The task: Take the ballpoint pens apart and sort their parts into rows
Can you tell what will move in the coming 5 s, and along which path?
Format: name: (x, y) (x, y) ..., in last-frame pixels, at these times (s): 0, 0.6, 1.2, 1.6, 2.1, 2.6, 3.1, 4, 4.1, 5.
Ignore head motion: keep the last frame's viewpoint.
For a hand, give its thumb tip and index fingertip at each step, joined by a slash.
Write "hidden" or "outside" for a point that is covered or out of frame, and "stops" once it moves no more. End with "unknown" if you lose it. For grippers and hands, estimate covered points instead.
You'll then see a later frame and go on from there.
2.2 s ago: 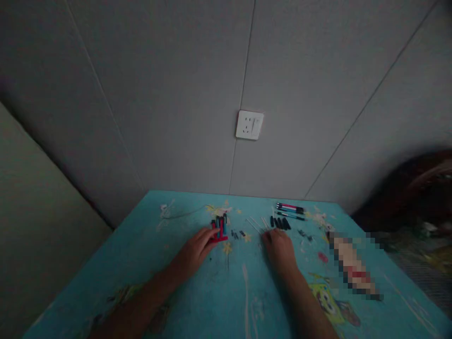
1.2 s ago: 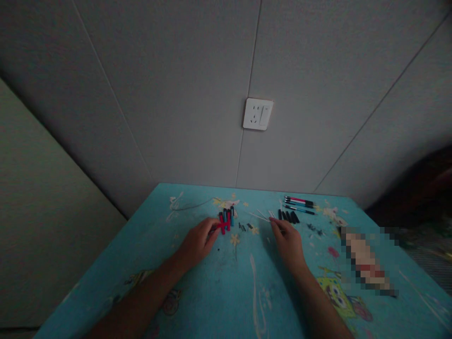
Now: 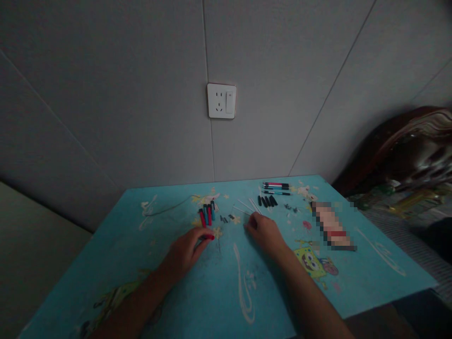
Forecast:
red pen barrel: (207, 237) (211, 239) (212, 243) (211, 237) (190, 223) (201, 231) (205, 240) (201, 230) (202, 231) hidden
thin white ink refill: (242, 213) (242, 211) (241, 211) (241, 211) (245, 208) (219, 227) (216, 241) (207, 225) (208, 228) hidden
left hand: (207, 241)/(210, 234) (213, 242)/(216, 235) (214, 245)/(217, 239) (213, 242)/(216, 235) (190, 224)/(195, 220) (206, 232)/(207, 231) (211, 244)/(214, 239) (205, 230)/(205, 230) (206, 232)/(207, 231) (209, 238)/(209, 242)
right hand: (249, 225)/(250, 225) (250, 219)/(246, 219) (224, 250)/(217, 243) (227, 236)/(223, 229) (253, 216)/(254, 217) (235, 225)/(233, 227) (223, 239)/(222, 240) (227, 222)/(230, 223) (227, 221)/(230, 223) (230, 229)/(226, 228)

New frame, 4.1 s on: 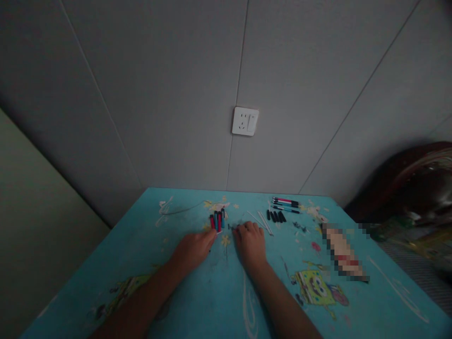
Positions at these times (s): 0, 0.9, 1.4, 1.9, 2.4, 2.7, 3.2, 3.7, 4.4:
small pen spring: (234, 228) (233, 237) (226, 241) (226, 244) (230, 244) (229, 245) (228, 243) (227, 246) (227, 248)
left hand: (215, 237)/(216, 237) (218, 244)/(217, 248) (219, 248)/(219, 250) (221, 252)/(221, 253) (222, 252)/(224, 249) (221, 254)/(224, 252) (220, 249)/(223, 248) (223, 253)/(224, 248) (222, 252)/(223, 252)
right hand: (236, 230)/(238, 233) (239, 238)/(235, 236) (232, 246)/(228, 242) (229, 250)/(226, 243) (232, 249)/(229, 242) (231, 250)/(227, 245) (232, 249)/(228, 245) (231, 249)/(231, 254) (231, 250)/(230, 257)

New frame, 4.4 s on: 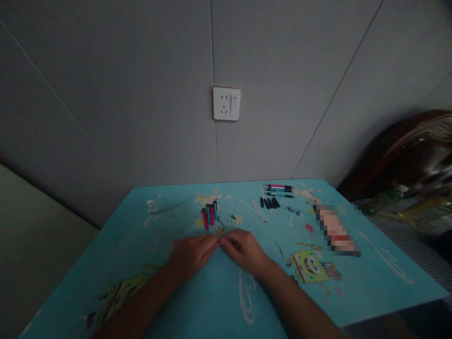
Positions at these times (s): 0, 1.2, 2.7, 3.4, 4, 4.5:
black pen grip: (262, 202) (262, 202) (262, 199) (244, 213) (242, 216) (236, 226)
left hand: (216, 245)/(217, 245) (213, 245)/(214, 243) (224, 225)/(226, 221) (226, 223)/(228, 221) (227, 224)/(229, 222) (236, 235)/(234, 224)
right hand: (223, 242)/(223, 249) (219, 246)/(218, 245) (263, 201)/(259, 196) (248, 217)/(243, 210) (247, 218)/(242, 213) (239, 229)/(235, 219)

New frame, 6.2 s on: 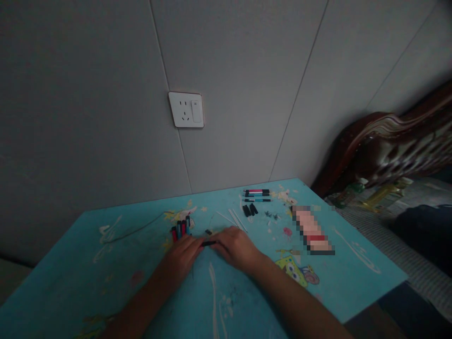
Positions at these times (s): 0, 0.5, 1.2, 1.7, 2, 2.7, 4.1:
black pen grip: (210, 243) (210, 244) (203, 236) (206, 236) (209, 239) (210, 243) (225, 237)
small silver pen tip: hidden hidden (266, 213) (222, 229) (218, 236) (217, 241) (228, 224)
left hand: (201, 250)/(207, 240) (202, 250)/(209, 238) (197, 245)/(202, 234) (199, 244)/(204, 235) (201, 247)/(205, 238) (202, 250)/(209, 240) (220, 311)/(226, 284)
right hand: (211, 248)/(210, 243) (215, 248)/(218, 249) (267, 212)/(271, 212) (223, 230)/(219, 228) (217, 237)/(215, 235) (217, 241)/(220, 251) (229, 226)/(224, 234)

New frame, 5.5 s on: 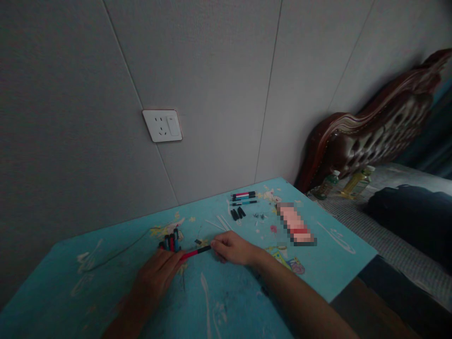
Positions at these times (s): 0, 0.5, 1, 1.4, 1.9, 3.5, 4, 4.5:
red pen barrel: (186, 256) (189, 250) (192, 256) (196, 260) (232, 203) (240, 200) stops
black pen grip: (203, 250) (205, 241) (209, 245) (211, 252) (244, 203) (248, 198) stops
left hand: (180, 263)/(185, 254) (181, 258)/(185, 249) (186, 264)/(189, 256) (188, 269)/(194, 257) (183, 257)/(188, 259) (186, 260)/(189, 266) stops
right hand: (212, 243)/(219, 258) (214, 241)/(212, 246) (213, 247)/(208, 246) (209, 259)/(202, 254) (240, 203)/(237, 202) (247, 200)/(245, 199) (249, 201)/(248, 201) (248, 204)/(246, 203)

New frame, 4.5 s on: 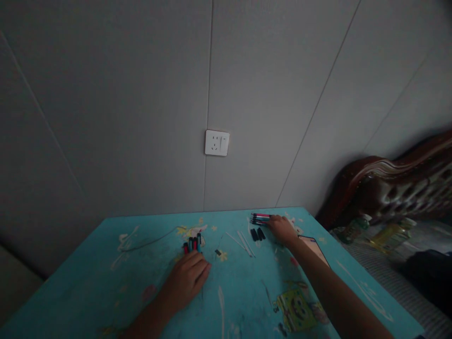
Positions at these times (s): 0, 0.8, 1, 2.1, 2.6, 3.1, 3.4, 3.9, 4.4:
red pen barrel: (186, 249) (186, 249) (186, 249) (186, 249) (186, 249) (186, 249) (186, 249) (186, 249) (185, 259)
left hand: (208, 267)/(207, 274) (167, 274)/(174, 259) (133, 304)/(138, 277) unknown
right hand: (269, 227)/(266, 226) (263, 317)/(256, 308) (262, 311)/(256, 304) (266, 306)/(260, 306) (265, 303)/(262, 306) (266, 308)/(259, 303) (243, 307)/(237, 299) (238, 248)/(236, 245) (239, 249)/(239, 250)

